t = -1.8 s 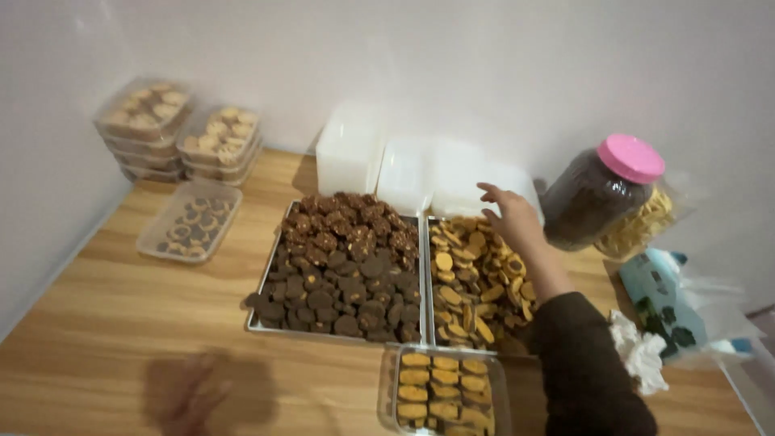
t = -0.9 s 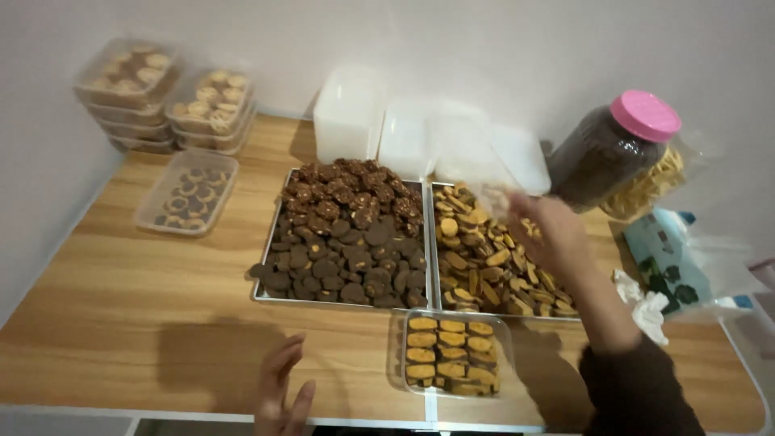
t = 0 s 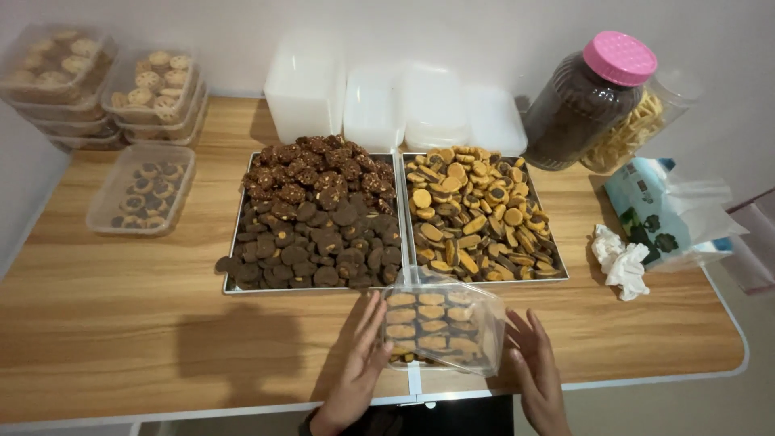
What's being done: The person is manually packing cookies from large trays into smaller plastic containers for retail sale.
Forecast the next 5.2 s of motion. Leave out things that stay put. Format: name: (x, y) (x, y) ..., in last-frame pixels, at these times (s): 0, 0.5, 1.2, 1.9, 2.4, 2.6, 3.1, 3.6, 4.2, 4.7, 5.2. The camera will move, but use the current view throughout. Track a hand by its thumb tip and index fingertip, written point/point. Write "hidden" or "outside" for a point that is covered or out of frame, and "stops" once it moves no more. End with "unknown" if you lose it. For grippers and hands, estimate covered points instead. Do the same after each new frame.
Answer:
clear plastic lid: (443, 319) (443, 315) (446, 314) (445, 313) (446, 318) (446, 318) (443, 325) (444, 332) stops
left hand: (391, 339)/(382, 295) (403, 385)/(390, 331) (381, 336)/(355, 286) (383, 334)/(354, 289) (391, 350)/(361, 293) (399, 343)/(385, 296) (392, 360)/(367, 307) (385, 374)/(370, 320) (404, 338)/(397, 293) (398, 337)/(378, 284) (373, 335)/(372, 311)
right hand: (517, 352)/(529, 310) (506, 344)/(521, 297) (533, 328)/(562, 296) (527, 331)/(558, 298) (528, 338)/(559, 301) (527, 338)/(557, 301) (520, 349)/(551, 306) (512, 356)/(541, 311) (508, 356)/(538, 310) (516, 352)/(541, 309) (535, 348)/(558, 313)

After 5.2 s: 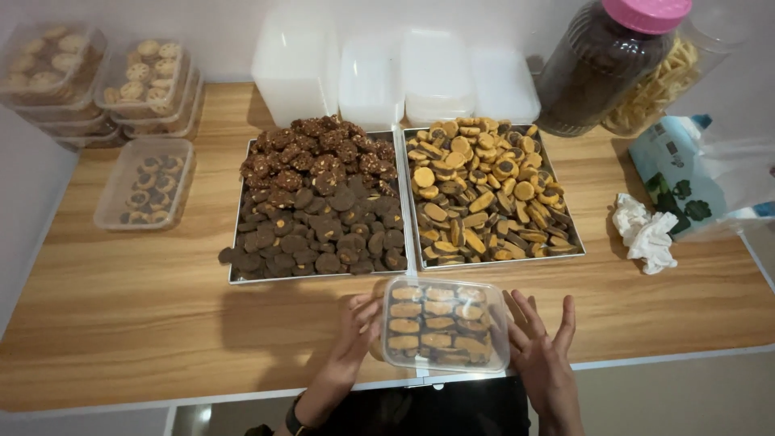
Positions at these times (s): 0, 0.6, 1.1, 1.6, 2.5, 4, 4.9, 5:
clear plastic tub of oblong yellow-and-brown cookies: (442, 326) (442, 332) (437, 348) (442, 367) (386, 354) (108, 205) (131, 186) (131, 185)
clear plastic lid: (444, 321) (445, 329) (441, 346) (444, 366) (387, 351) (102, 201) (126, 181) (126, 180)
left hand: (374, 323)/(374, 299) (400, 329)/(360, 287) (355, 324)/(397, 308) (425, 335)/(450, 317) (292, 355)/(326, 319) (33, 245)/(67, 212) (78, 225)/(95, 214) (81, 221)/(96, 211)
right hand: (544, 333)/(571, 293) (544, 334)/(569, 292) (538, 336)/(562, 288) (511, 351)/(474, 315) (504, 288)/(489, 264) (530, 271)/(488, 269) (494, 320)/(515, 266) (490, 322)/(515, 266)

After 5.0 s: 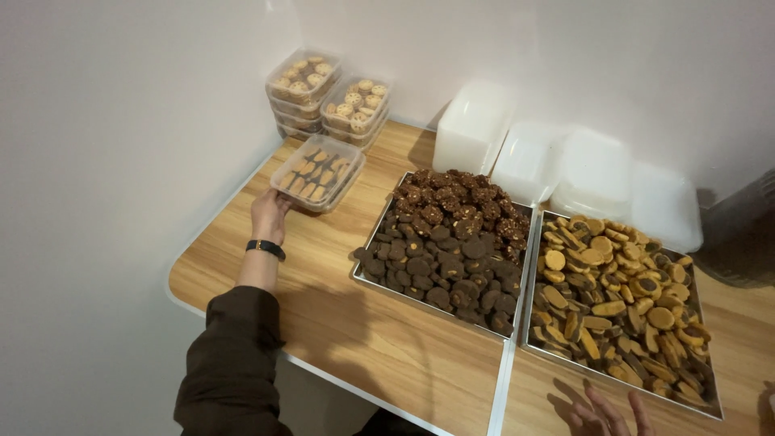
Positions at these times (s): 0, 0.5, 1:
left hand: (275, 185)/(286, 182) (291, 207)/(292, 180) (336, 204)/(269, 178)
right hand: (575, 434)/(625, 390) (570, 432)/(624, 389) (571, 414)/(576, 404)

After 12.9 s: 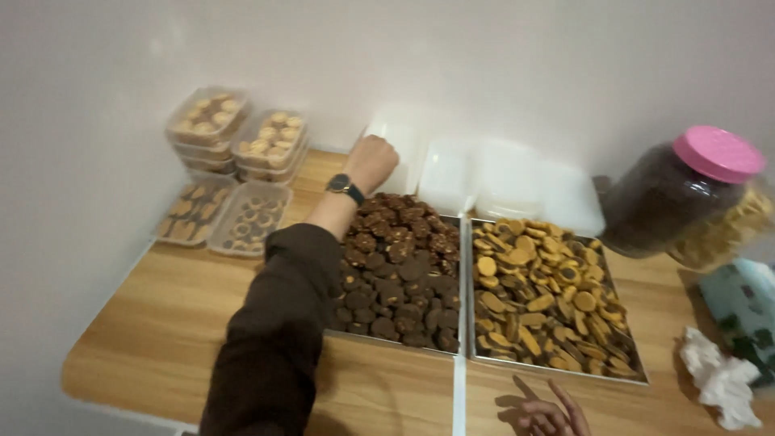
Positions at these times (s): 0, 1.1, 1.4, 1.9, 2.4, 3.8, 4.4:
empty clear plastic tub: (395, 143) (466, 181) (604, 353) outside outside outside (508, 435)
crumpled white tissue: (729, 390) (719, 382) (677, 365) outside outside outside (730, 401)
left hand: (384, 159)/(380, 169) (475, 159)/(493, 164) (619, 422)/(620, 359) outside outside outside/(690, 425) outside/(461, 373)
right hand: (531, 423)/(552, 384) (718, 403)/(710, 394) (684, 410)/(678, 396) outside outside outside outside/(554, 404)

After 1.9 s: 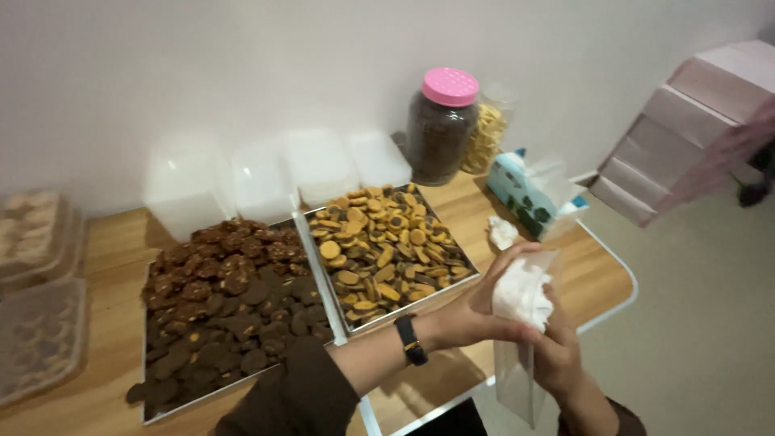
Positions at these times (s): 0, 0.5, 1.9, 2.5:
empty clear plastic tub: (523, 339) (609, 339) (484, 346) (403, 379)
crumpled white tissue: (523, 294) (602, 333) (590, 309) (524, 258)
left hand: (529, 335)/(539, 249) (604, 397)/(638, 294) (487, 418)/(464, 298) outside/(345, 355)
right hand: (529, 329)/(546, 287) (588, 373)/(575, 356) (606, 330)/(602, 321) (438, 361)/(428, 331)

